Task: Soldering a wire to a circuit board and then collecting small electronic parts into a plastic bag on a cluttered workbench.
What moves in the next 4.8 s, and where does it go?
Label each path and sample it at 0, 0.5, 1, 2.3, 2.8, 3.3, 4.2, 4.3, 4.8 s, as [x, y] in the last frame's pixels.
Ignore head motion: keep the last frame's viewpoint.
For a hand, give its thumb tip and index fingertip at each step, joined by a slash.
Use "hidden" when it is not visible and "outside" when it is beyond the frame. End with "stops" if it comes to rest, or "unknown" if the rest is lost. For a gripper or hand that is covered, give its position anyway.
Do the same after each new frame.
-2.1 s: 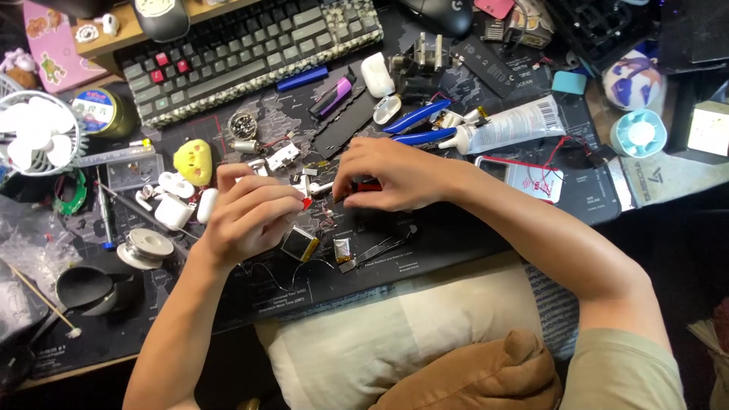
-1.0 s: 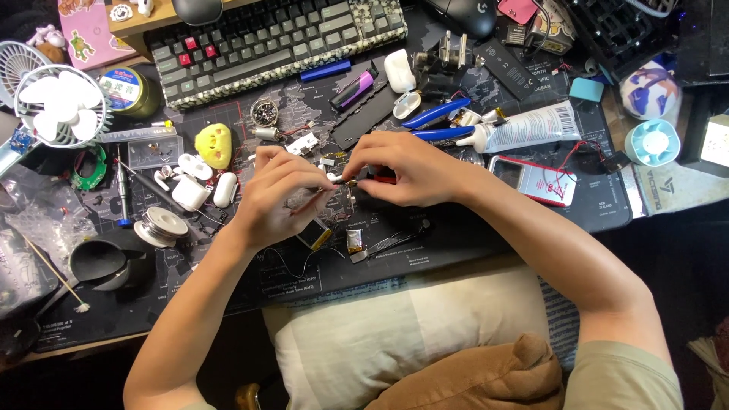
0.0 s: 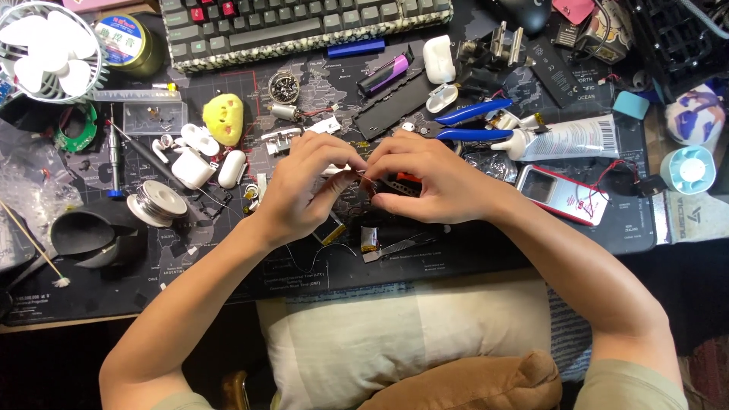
small red circuit board with wired parts: [362, 174] [367, 177] [366, 174] [379, 181] [377, 182] [377, 181] [383, 186] stops
left hand: [356, 170]/[362, 166] [360, 171]/[363, 164] [339, 151]/[354, 154] [372, 195]/[369, 183] [371, 193]/[366, 187] [372, 191]/[365, 185] [376, 195]/[364, 192] stops
right hand: [372, 198]/[369, 189] [368, 189]/[364, 177] [372, 172]/[373, 178] [389, 165]/[374, 169] [386, 168]/[367, 165] [388, 165]/[364, 156] [386, 173]/[371, 164] [384, 174]/[369, 164] [379, 178]/[366, 168]

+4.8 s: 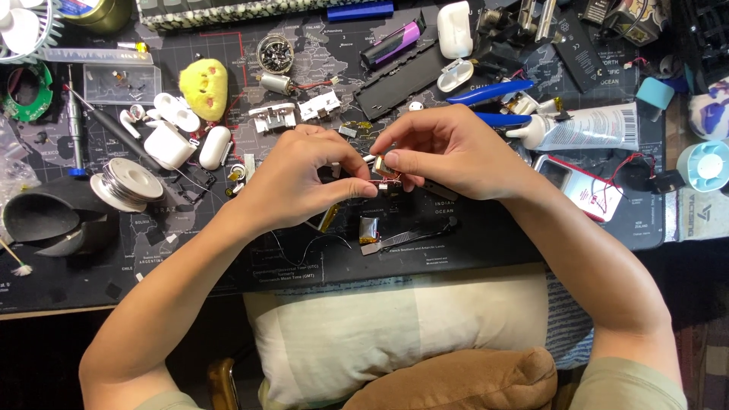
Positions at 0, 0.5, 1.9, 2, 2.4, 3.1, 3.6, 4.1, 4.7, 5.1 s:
left hand: [378, 189]/[366, 181] [381, 193]/[369, 183] [377, 183]/[367, 178] [376, 183]/[366, 178] [376, 184]/[366, 177] [372, 180]/[362, 174] [374, 184]/[360, 166] [372, 182]/[365, 162] [376, 187]/[357, 166] [365, 169]/[359, 168]
right hand: [385, 165]/[370, 153] [386, 164]/[372, 154] [382, 171]/[374, 161] [383, 169]/[373, 160] [386, 168]/[366, 134] [384, 170]/[368, 138] [379, 178]/[365, 139] [382, 176]/[369, 142] [380, 171]/[374, 154] [381, 175]/[372, 155]

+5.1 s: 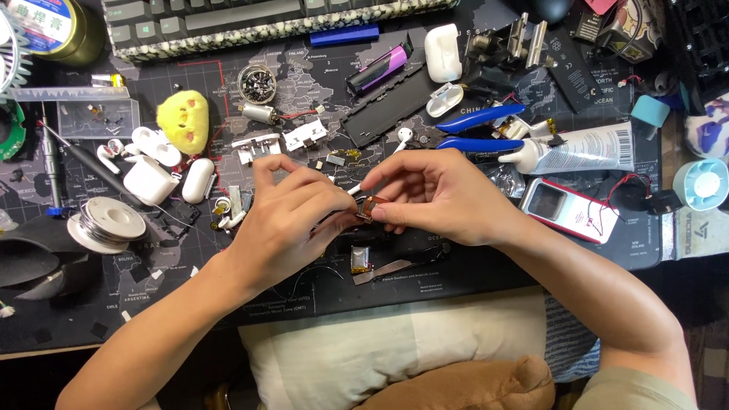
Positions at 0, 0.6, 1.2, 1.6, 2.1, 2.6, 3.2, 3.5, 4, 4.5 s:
left hand: [355, 206]/[350, 208] [358, 214]/[352, 209] [362, 221]/[353, 211] [362, 219]/[355, 210] [363, 220]/[356, 211] [363, 220]/[356, 213] [365, 220]/[356, 212] [365, 220]/[356, 212] [364, 219]/[355, 209] [358, 223]/[359, 194]
right hand: [372, 215]/[362, 194] [374, 215]/[368, 203] [374, 214]/[373, 215] [374, 210]/[374, 219] [373, 212]/[373, 222] [371, 214]/[373, 222] [370, 216]/[377, 225] [369, 216]/[375, 224] [368, 215]/[374, 219] [367, 211]/[359, 213]

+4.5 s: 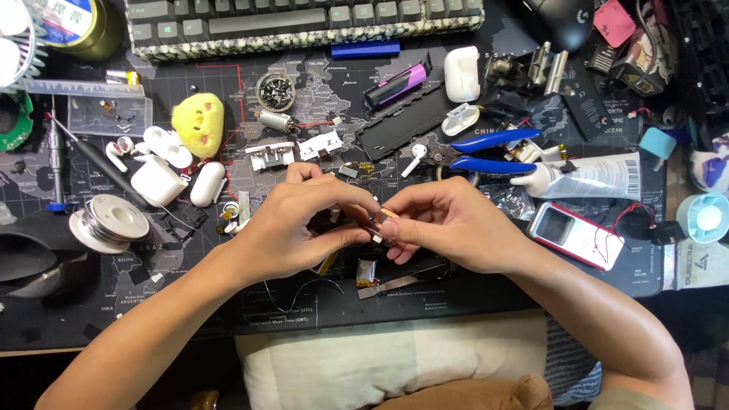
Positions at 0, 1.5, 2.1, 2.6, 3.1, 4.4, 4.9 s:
small red circuit board with wired parts: [377, 229] [376, 225] [371, 210] [385, 209] [382, 204] [375, 207] [387, 215]
left hand: [370, 240]/[373, 212] [370, 244]/[376, 205] [368, 227]/[377, 200] [375, 219]/[389, 203] [375, 222]/[386, 195] [366, 213]/[378, 198] [379, 228]/[403, 203]
right hand: [381, 229]/[371, 230] [382, 226]/[378, 226] [421, 173]/[416, 151] [409, 226]/[419, 208] [428, 224]/[429, 211] outside outside

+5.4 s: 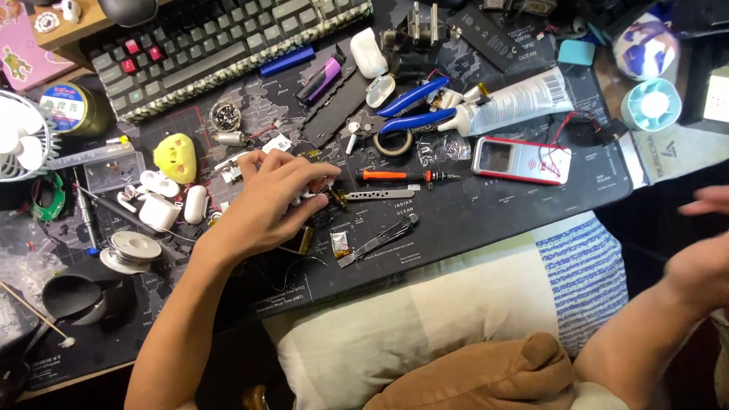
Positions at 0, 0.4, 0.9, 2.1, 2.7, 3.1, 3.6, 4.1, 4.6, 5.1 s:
black soldering iron: hidden [495, 231] [432, 204] [415, 221] [414, 220] [411, 218] [410, 216] [410, 217] [407, 217] [417, 203]
left hand: [327, 201]/[339, 176] [324, 209]/[334, 179] [320, 204]/[325, 174] [331, 213]/[320, 188] stops
right hand: outside/[705, 192] [492, 228]/[498, 220] [404, 210]/[416, 197] [408, 225]/[410, 221] [401, 225]/[405, 221] [398, 225]/[400, 218] [400, 224]/[401, 217] [401, 225]/[402, 218] [395, 224]/[397, 219] [413, 212]/[414, 202]

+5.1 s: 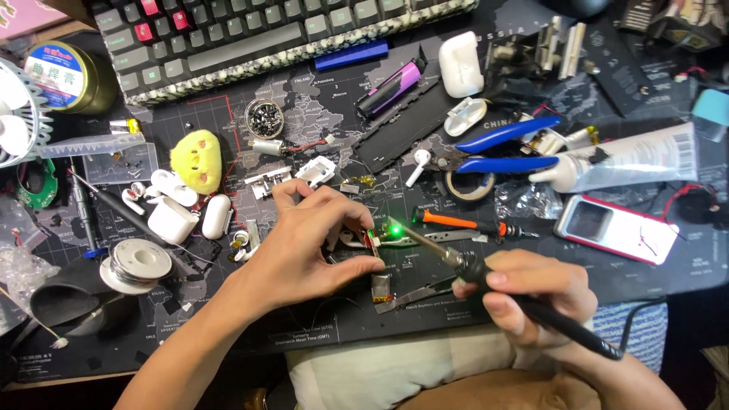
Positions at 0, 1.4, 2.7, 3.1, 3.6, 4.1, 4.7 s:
small red circuit board with wired parts: [370, 243] [374, 264] [373, 273] [372, 274] [375, 272] [376, 272] [368, 265]
black soldering iron: [499, 285] [414, 261] [413, 265] [410, 262] [417, 258] [427, 275] [655, 397]
left hand: [382, 269]/[369, 228] [369, 286]/[363, 248] [364, 264]/[382, 234] [362, 264]/[379, 235] [364, 268]/[381, 234] [375, 293]/[382, 238] [362, 281]/[373, 234]
right hand: [493, 297]/[495, 281] [371, 282]/[387, 266] [371, 294]/[382, 284] [369, 301]/[390, 287] [374, 298]/[395, 282] [381, 292]/[398, 284] outside/[551, 274]

